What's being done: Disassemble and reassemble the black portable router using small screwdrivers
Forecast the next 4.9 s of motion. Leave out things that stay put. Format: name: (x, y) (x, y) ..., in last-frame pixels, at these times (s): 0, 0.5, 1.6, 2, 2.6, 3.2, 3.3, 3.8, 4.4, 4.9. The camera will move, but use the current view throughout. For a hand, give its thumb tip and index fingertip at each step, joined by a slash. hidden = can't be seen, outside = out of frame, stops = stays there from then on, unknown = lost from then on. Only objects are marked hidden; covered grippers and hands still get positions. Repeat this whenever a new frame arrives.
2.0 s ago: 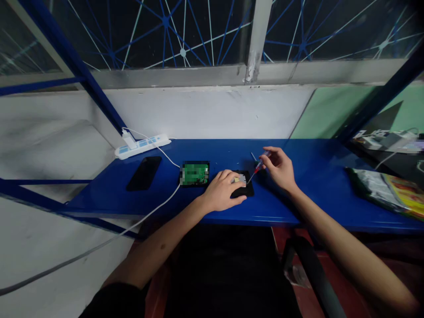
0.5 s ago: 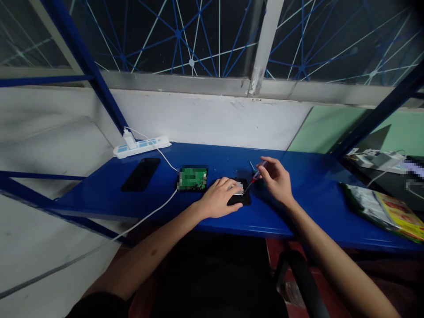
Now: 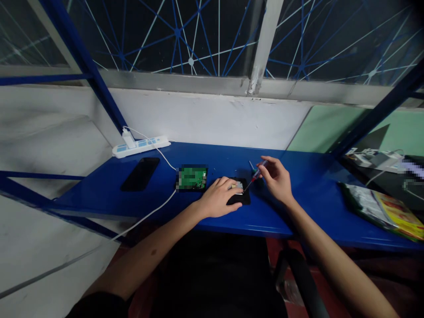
small red screwdriver: (255, 176) (256, 176) (255, 176) (254, 176) (247, 171) (253, 170) (253, 170) (253, 173) stops
left hand: (241, 205)/(243, 192) (241, 206)/(242, 194) (241, 206)/(242, 195) (242, 205)/(242, 195) (241, 207)/(233, 180) (236, 204)/(226, 178) stops
right hand: (261, 168)/(261, 158) (261, 167)/(261, 159) (261, 168)/(261, 159) (260, 169)/(259, 158) (246, 170)/(241, 159) (249, 169)/(251, 157) (251, 169)/(250, 159) (253, 171)/(250, 159) (252, 176)/(252, 165) (259, 172)/(256, 157)

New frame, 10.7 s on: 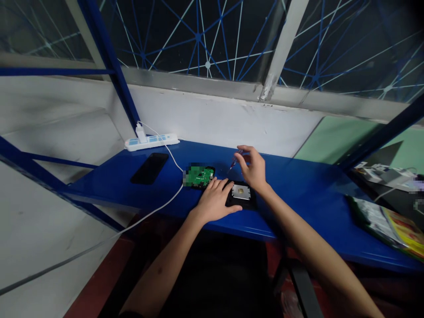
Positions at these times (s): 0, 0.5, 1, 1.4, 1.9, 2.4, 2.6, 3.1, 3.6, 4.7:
small red screwdriver: (235, 163) (225, 162) (245, 165) (248, 175) (246, 176) (247, 177) (247, 177) (247, 178) (247, 178) (237, 172)
left hand: (242, 208)/(234, 183) (242, 209)/(234, 183) (242, 209)/(234, 182) (240, 207)/(233, 183) (238, 203)/(233, 187) (238, 202)/(233, 187) (238, 203)/(232, 188) (237, 204)/(234, 191) stops
right hand: (237, 154)/(238, 149) (226, 155)/(227, 150) (253, 156)/(256, 151) (257, 165)/(259, 160) (257, 165)/(258, 161) (257, 165)/(257, 162) (258, 165)/(257, 161) (258, 166)/(257, 162) (258, 165)/(257, 162) (240, 163)/(235, 156)

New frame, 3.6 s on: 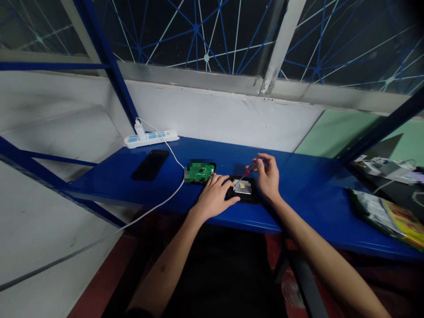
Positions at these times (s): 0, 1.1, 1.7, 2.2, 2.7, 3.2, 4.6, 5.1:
small red screwdriver: (248, 172) (238, 167) stops
right hand: (259, 160)/(258, 156) (240, 157)/(236, 151) (244, 159)/(239, 151) (240, 162)/(240, 154) (239, 164)/(240, 151) stops

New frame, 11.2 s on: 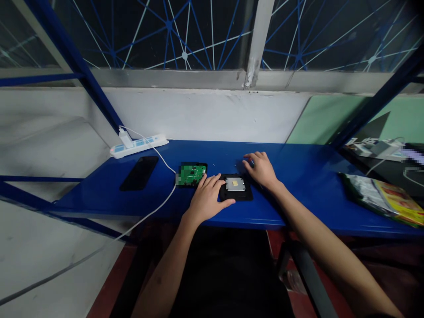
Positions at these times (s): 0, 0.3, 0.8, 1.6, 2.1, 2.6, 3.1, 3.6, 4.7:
green circuit board: (193, 175) (193, 175) (194, 174) (211, 183) (227, 183) (225, 183) (225, 184) (225, 181) (226, 168)
black router case tray: (193, 178) (193, 178) (194, 176) (211, 185) (228, 184) (226, 185) (225, 186) (225, 192) (225, 192)
black router cover with metal plate: (236, 186) (235, 187) (235, 187) (243, 186) (259, 186) (255, 187) stops
left hand: (235, 200)/(227, 184) (235, 200)/(227, 184) (208, 185)/(201, 177) (228, 207)/(221, 189) (248, 210)/(238, 188) (222, 198)/(220, 168) (222, 202)/(221, 167) (222, 202)/(220, 167) (220, 185)/(222, 154)
right hand: (245, 161)/(244, 157) (244, 160)/(243, 158) (244, 160)/(243, 158) (250, 155)/(247, 152) (249, 155)/(247, 153) (232, 195)/(235, 178) (235, 206)/(236, 183) (243, 192)/(234, 179) (241, 174)/(234, 154)

